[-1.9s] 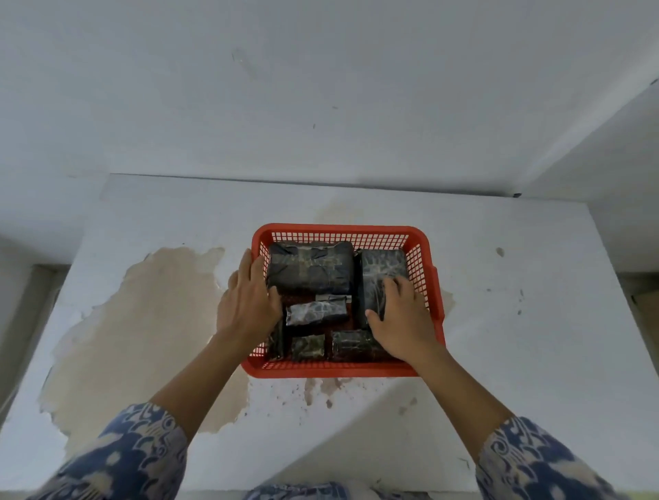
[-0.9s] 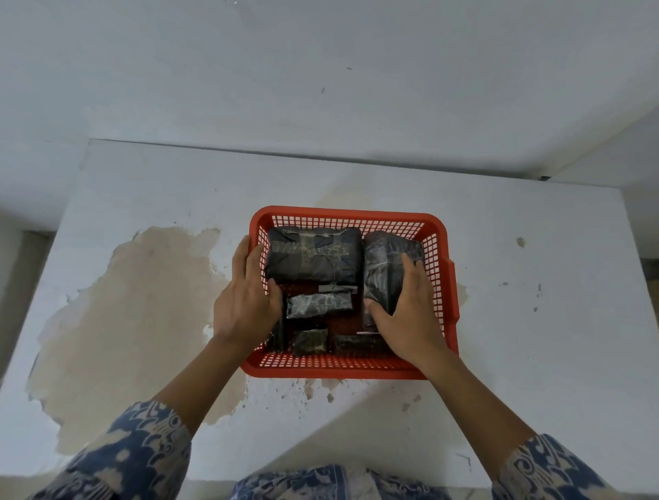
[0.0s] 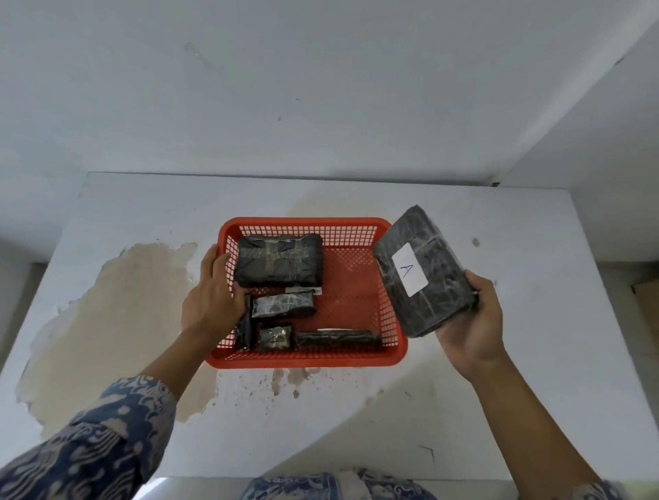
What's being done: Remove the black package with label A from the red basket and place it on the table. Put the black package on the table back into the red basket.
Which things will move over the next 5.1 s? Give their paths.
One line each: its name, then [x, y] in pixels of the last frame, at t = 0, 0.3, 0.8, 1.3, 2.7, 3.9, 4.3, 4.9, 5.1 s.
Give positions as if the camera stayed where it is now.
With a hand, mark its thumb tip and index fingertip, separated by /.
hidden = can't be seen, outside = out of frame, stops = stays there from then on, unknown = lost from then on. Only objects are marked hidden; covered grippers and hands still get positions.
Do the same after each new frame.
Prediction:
large flat black package with white A label: [423, 271] [468, 283] [442, 295] [441, 302] [450, 303] [442, 296] [429, 252] [351, 274] [352, 276]
long slim black package labeled A: [338, 337] [338, 337] [338, 337] [338, 337] [444, 359] [439, 390] stops
right hand: [464, 273]/[431, 263] [505, 292]/[472, 277] [491, 303]/[462, 303] [449, 308]/[471, 306] [461, 361]/[449, 355] [406, 323]/[456, 295] [389, 287]/[446, 255] [317, 302]/[364, 271] [314, 302]/[365, 269]

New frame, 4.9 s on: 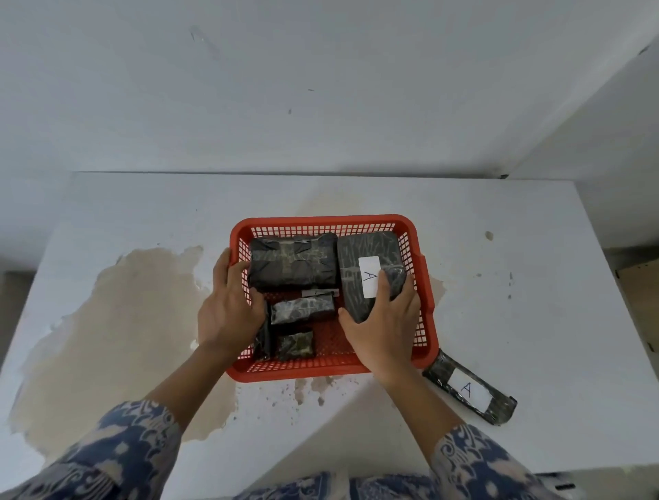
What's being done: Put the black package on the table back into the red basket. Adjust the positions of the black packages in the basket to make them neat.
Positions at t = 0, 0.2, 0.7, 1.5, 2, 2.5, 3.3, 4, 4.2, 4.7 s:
long slim black package labeled A: [470, 389] [470, 389] [470, 389] [470, 389] [477, 381] [413, 332] [358, 340] [350, 344] [355, 343] [363, 340]
right hand: [339, 305]/[386, 271] [337, 306]/[386, 269] [381, 319]/[373, 283] [462, 321]/[455, 309] [465, 400]/[478, 369] [415, 341]/[410, 323] [356, 354]/[351, 310] [332, 331]/[322, 316] [318, 334]/[318, 317] [328, 333]/[322, 312]

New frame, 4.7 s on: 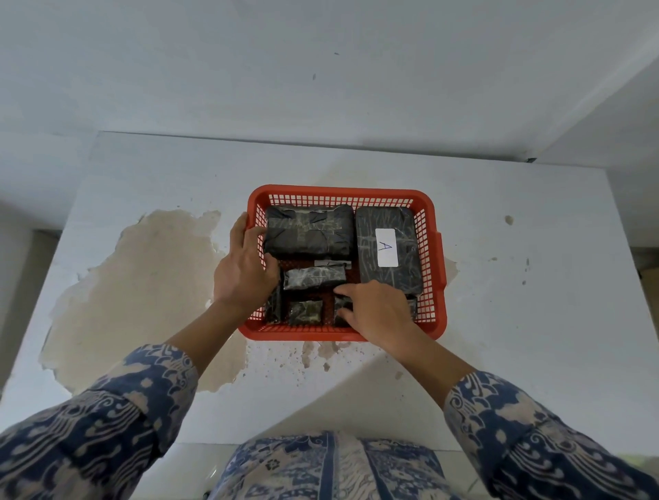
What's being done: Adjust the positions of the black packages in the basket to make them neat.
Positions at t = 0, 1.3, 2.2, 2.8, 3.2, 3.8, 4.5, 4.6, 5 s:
medium shiny black package labeled A: [314, 277] [327, 270] [379, 268] [369, 272] [336, 275] [316, 276] [324, 277] stops
right hand: [338, 302]/[334, 282] [335, 275]/[332, 255] [371, 269]/[373, 257] [371, 263]/[379, 249] [342, 263]/[349, 251] [322, 265]/[342, 254] [325, 289]/[328, 261] [329, 288]/[332, 261] [331, 287]/[321, 260]

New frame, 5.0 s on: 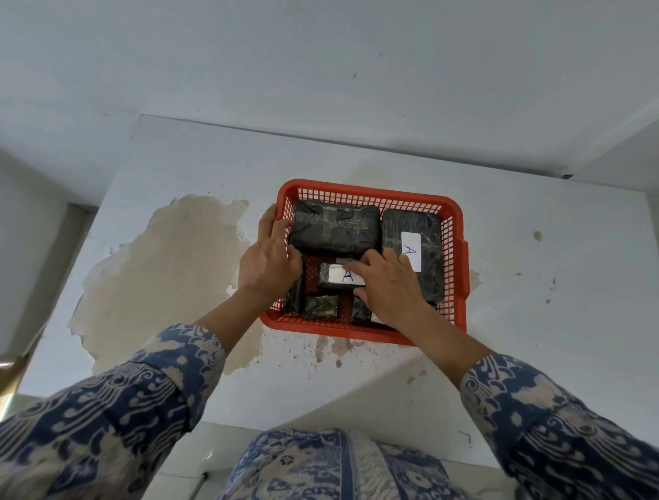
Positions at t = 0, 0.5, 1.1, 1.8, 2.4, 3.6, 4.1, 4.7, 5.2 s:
large thick black package with cream A label: [336, 228] [336, 228] [332, 230] [338, 223] [341, 197] [332, 224] stops
left hand: [298, 248]/[291, 225] [299, 251]/[290, 224] [296, 247]/[290, 224] [312, 246]/[308, 199] [320, 195]/[305, 159] [294, 230]/[289, 201] [297, 231]/[291, 210] [295, 232]/[292, 213] [296, 233]/[294, 217]
right hand: [352, 286]/[344, 258] [397, 258]/[390, 243] [349, 259]/[349, 220] [356, 221]/[352, 203] [371, 203]/[376, 167] [345, 252]/[345, 202] [343, 244]/[347, 208] [333, 265]/[331, 258] [314, 304]/[321, 295]

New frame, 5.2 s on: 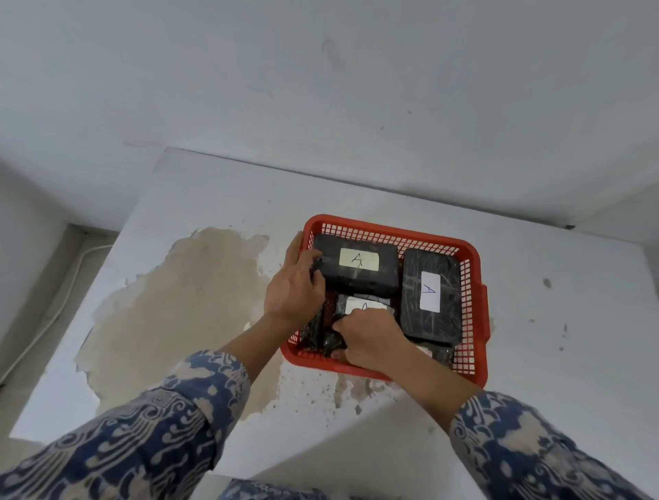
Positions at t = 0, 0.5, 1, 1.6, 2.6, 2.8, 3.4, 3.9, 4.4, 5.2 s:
tiny squarish black package labeled A: [335, 341] [378, 316] [362, 317] [346, 350] [352, 345] stops
small narrow black package labeled A: [313, 327] [313, 327] [313, 327] [313, 327] [313, 327] [313, 327] [312, 317] [338, 308] [360, 299] [333, 309]
left hand: [321, 272]/[319, 256] [336, 271]/[336, 255] [373, 347]/[351, 307] [335, 330]/[339, 325] [315, 277]/[306, 249] [320, 271]/[307, 245] [318, 251]/[309, 223] [318, 244]/[313, 232] [354, 270]/[364, 264] [319, 248]/[313, 221]
right hand: [336, 344]/[342, 335] [390, 311]/[375, 307] [390, 316]/[369, 306] [346, 344]/[357, 315] [349, 343]/[345, 316] [342, 340]/[341, 319] [296, 327]/[324, 327] [338, 322]/[336, 330] [372, 313]/[344, 322] [339, 283]/[338, 272]

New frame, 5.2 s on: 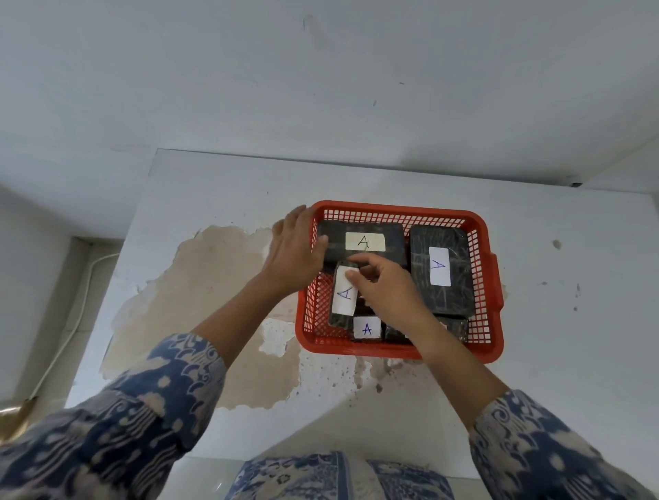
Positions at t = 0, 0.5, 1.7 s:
small narrow black package labeled A: [345, 295] [325, 309] [328, 307]
left hand: [324, 236]/[315, 209] [331, 246]/[322, 221] [325, 248]/[318, 219]
right hand: [348, 269]/[346, 258] [324, 286]/[329, 275] [388, 288]/[391, 268]

